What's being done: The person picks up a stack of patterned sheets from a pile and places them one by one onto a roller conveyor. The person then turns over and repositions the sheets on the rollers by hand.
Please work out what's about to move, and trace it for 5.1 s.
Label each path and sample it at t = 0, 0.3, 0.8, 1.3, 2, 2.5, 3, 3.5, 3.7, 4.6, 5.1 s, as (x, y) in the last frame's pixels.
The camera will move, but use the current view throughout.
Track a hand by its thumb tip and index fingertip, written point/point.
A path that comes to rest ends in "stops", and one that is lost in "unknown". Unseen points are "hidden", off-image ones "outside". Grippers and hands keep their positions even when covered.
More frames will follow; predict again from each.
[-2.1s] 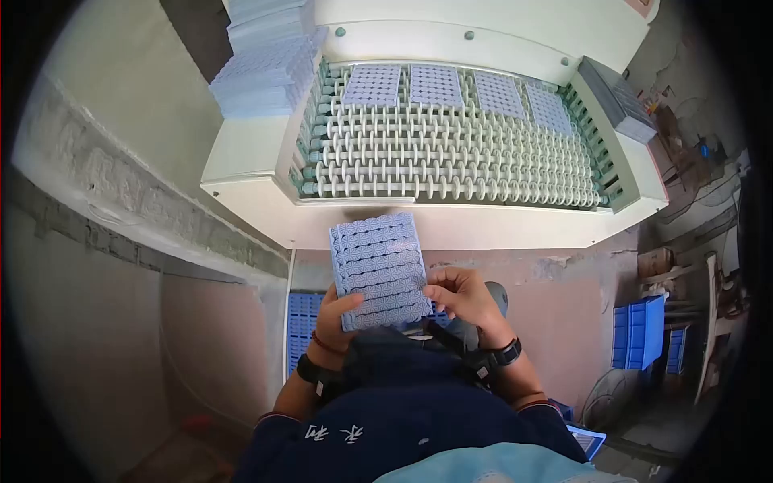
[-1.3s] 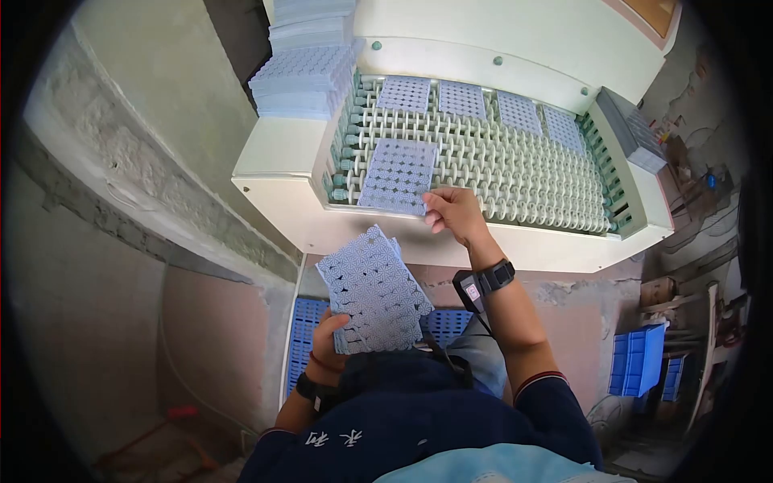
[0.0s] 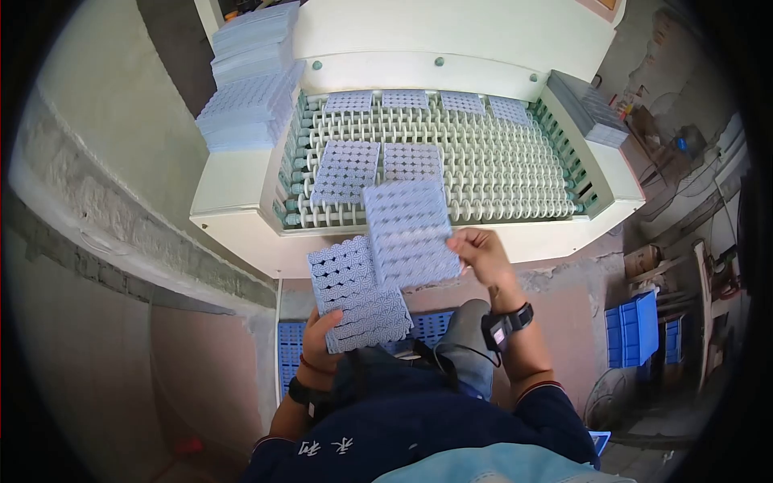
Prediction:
stack of pale blue patterned sheets: (356, 298) (356, 302) (363, 298) (361, 295) (330, 319) (334, 304) (334, 288) (358, 288) (351, 295) (366, 297) (362, 293)
pale blue patterned sheet: (411, 232) (495, 170) (470, 116) stops
pale blue patterned sheet: hidden hidden (539, 171) (517, 154) stops
pale blue patterned sheet: hidden hidden hidden hidden (382, 222) (340, 194) stops
pale blue patterned sheet: hidden hidden hidden hidden hidden hidden (409, 201) (409, 144) stops
pale blue patterned sheet: hidden hidden hidden hidden hidden hidden hidden hidden (436, 215) (471, 124) (471, 124)
left hand: (336, 314)/(343, 290) (319, 324)/(339, 297) (330, 319)/(346, 295) (333, 312)/(345, 289) (292, 337)/(313, 314) (303, 323)/(318, 301) (303, 307)/(320, 283) (329, 305)/(343, 282) (327, 308)/(341, 286) (332, 315)/(349, 292) (333, 312)/(344, 289)
right hand: (449, 241)/(448, 247) (512, 175)/(511, 180) (540, 189)/(540, 192) (402, 306)/(404, 310) (424, 236)/(422, 244) (391, 268)/(389, 274) (446, 210)/(446, 216) (402, 290)/(404, 293) (471, 226)/(468, 234) (508, 216)/(508, 215) (404, 308)/(405, 313)

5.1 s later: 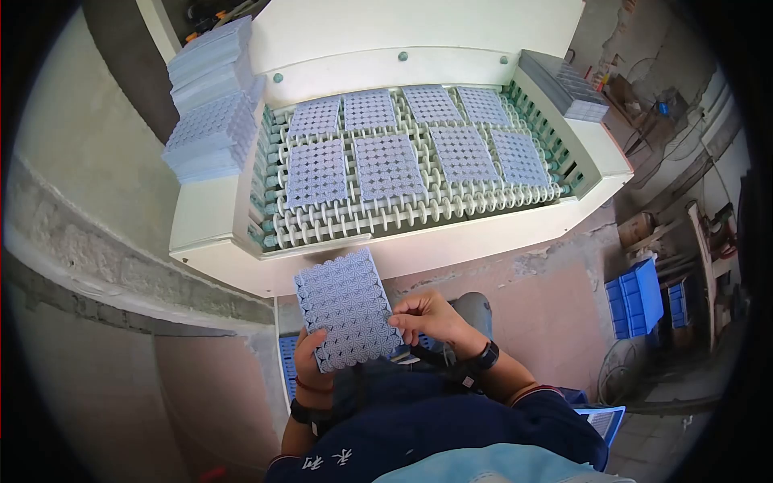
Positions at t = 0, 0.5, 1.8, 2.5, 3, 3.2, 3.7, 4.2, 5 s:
stack of pale blue patterned sheets: (347, 309) (348, 310) (323, 318) (325, 321) (340, 318) (351, 316) (345, 315) (358, 307) (347, 324)
pale blue patterned sheet: hidden hidden hidden (413, 197) (412, 188) (411, 185) (395, 155) stops
pale blue patterned sheet: hidden hidden hidden hidden (479, 181) (480, 179) (477, 168) (456, 144) (456, 144)
left hand: (321, 332)/(329, 306) (322, 331)/(332, 308) (297, 339)/(306, 319) (297, 344)/(310, 316) (311, 338)/(321, 318) (321, 334)/(331, 314) (319, 334)/(327, 313) (333, 326)/(341, 304) (313, 346)/(326, 320)
right hand: (392, 320)/(394, 324) (395, 331)/(397, 334) (376, 292)/(374, 298) (444, 201)/(449, 216) (504, 194)/(509, 190) (427, 238)/(432, 215) (454, 203)/(467, 186) (414, 294)/(417, 280) (543, 169)/(549, 162)

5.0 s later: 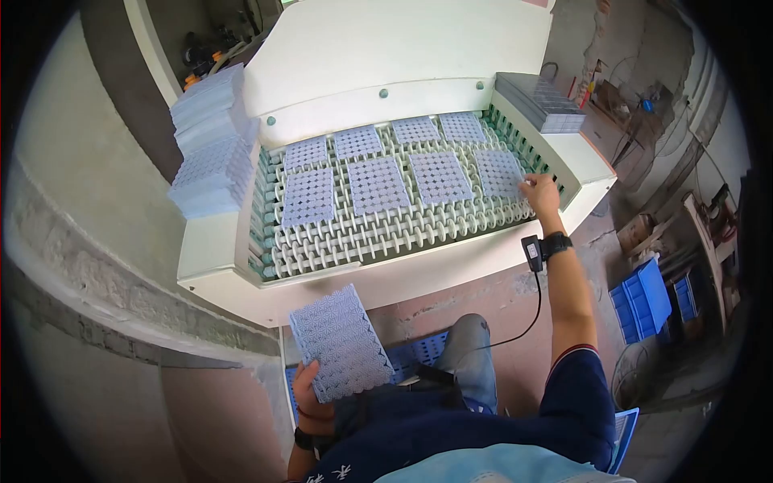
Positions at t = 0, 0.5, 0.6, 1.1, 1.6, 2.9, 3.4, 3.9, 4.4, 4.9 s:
stack of pale blue patterned sheets: (339, 344) (344, 342) (342, 345) (319, 362) (311, 364) (333, 348) (347, 344) (337, 338) stops
pale blue patterned sheet: (500, 173) (439, 135) stops
pale blue patterned sheet: hidden hidden hidden (362, 278) (295, 259) (291, 192) stops
pale blue patterned sheet: hidden hidden hidden hidden hidden (452, 203) (451, 162) stops
left hand: (308, 363)/(321, 341) (320, 361)/(326, 341) (319, 363)/(327, 343) (290, 380)/(308, 356) (283, 388)/(300, 358) (306, 362)/(318, 339) (321, 360)/(332, 340) (316, 353)/(322, 335) stops
right hand: (522, 186)/(528, 178) (387, 355)/(388, 358) (385, 357)/(388, 360) (428, 290)/(425, 295) (349, 264)/(351, 268) (498, 205)/(498, 215) (492, 230)/(491, 233) (372, 348)/(380, 351) (380, 348)/(387, 352) (389, 338)/(394, 344)

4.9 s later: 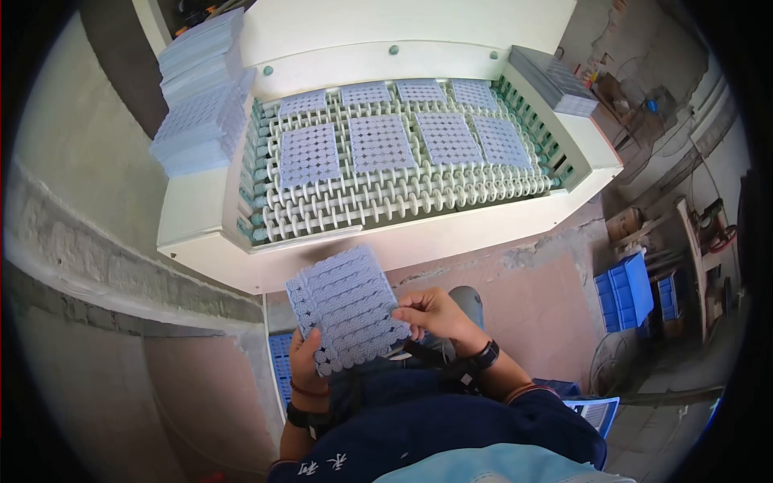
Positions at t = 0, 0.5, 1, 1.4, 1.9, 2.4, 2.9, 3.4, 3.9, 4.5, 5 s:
stack of pale blue patterned sheets: (338, 314) (328, 337) (322, 333) (337, 310) (333, 311) (328, 316) (343, 313) (343, 310) (342, 311) (328, 332) (323, 331)
pale blue patterned sheet: hidden (380, 225) (305, 153) stops
pale blue patterned sheet: hidden hidden (339, 211) (370, 129) stops
pale blue patterned sheet: hidden hidden hidden hidden (442, 187) (457, 151) stops
pale blue patterned sheet: hidden hidden hidden hidden hidden (517, 163) (502, 145) stops
pale blue patterned sheet: hidden hidden hidden hidden hidden hidden hidden hidden hidden (397, 226) (304, 207)
left hand: (318, 331)/(323, 311) (287, 356)/(311, 327) (292, 358)/(303, 329) (310, 333)/(317, 310) (313, 325)/(318, 305) (308, 330)/(313, 312) (312, 328)/(326, 304) (316, 336)/(326, 307) (320, 330)/(326, 308) (289, 355)/(312, 326) (292, 354)/(305, 326)
right hand: (396, 312)/(400, 318) (431, 239)/(430, 246) (390, 210)/(388, 219) (420, 251)/(419, 247) (480, 205)/(476, 217) (545, 168)/(546, 181) (438, 262)/(437, 261) (384, 321)/(387, 324) (385, 320)/(387, 325) (440, 241)/(438, 250) (380, 210)/(378, 218)

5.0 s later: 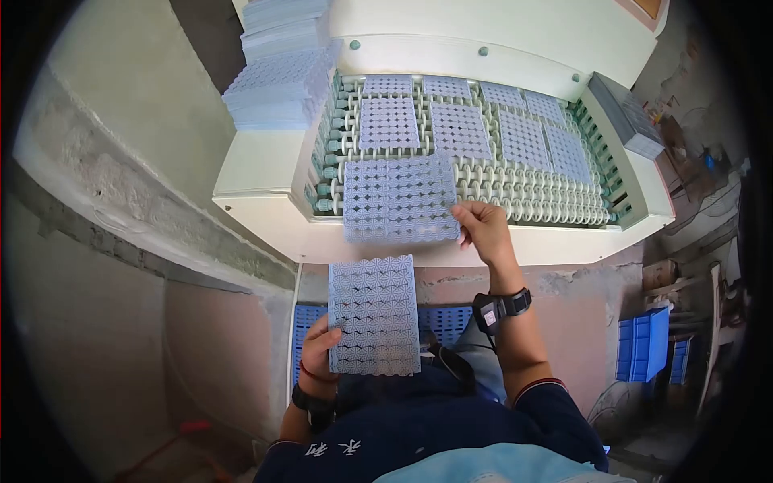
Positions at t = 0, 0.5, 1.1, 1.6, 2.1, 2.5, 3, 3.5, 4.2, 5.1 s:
stack of pale blue patterned sheets: (373, 315) (409, 285) (400, 295) (407, 296) (400, 289) (405, 288) (433, 265) (424, 262) (414, 241) hidden
pale blue patterned sheet: (423, 198) (463, 97) stops
pale blue patterned sheet: hidden hidden (548, 189) (591, 196) (588, 133) stops
left hand: (337, 333)/(355, 307) (378, 302)/(389, 284) (376, 305)/(386, 287) (383, 302)/(395, 287) unknown
right hand: (454, 207)/(450, 214) (469, 279)/(468, 276) (571, 203)/(570, 209) (602, 213)/(600, 219) (441, 317)/(439, 321) (444, 316)/(442, 320) (464, 296)/(460, 301) (461, 296)/(455, 298) (459, 275)/(453, 281) (568, 234)/(560, 244)

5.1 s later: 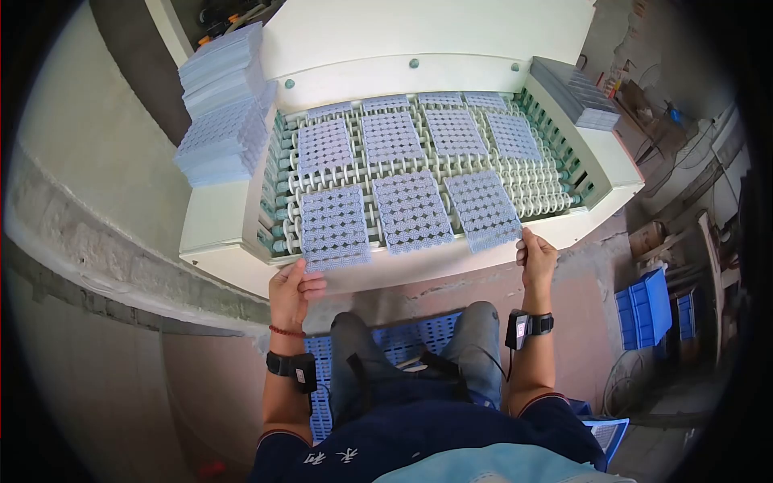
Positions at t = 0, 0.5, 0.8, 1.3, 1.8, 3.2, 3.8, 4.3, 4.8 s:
pale blue patterned sheet: (335, 227) (335, 209) stops
pale blue patterned sheet: (484, 209) (484, 183) stops
stack of pale blue patterned sheets: hidden (204, 130) (210, 130) (220, 128) (210, 135) (395, 294) (366, 312) (364, 322) (333, 328)
pale blue patterned sheet: hidden hidden hidden hidden hidden hidden (492, 173) (517, 132) (492, 132)
left hand: (299, 260)/(309, 264) (255, 220)/(245, 218) (254, 134)/(233, 121) (225, 154)/(217, 147) (191, 153)/(202, 158) (357, 335)/(372, 305) (344, 344)/(348, 304) (338, 354)/(343, 317) (324, 343)/(328, 315)
right hand: (525, 229)/(519, 240) (522, 247)/(514, 255) (520, 265)/(513, 275) (507, 275)/(502, 285) (502, 277)/(497, 288) (422, 333)/(410, 312) (517, 197)/(512, 203) (516, 161)/(521, 159) (390, 290)/(391, 296)

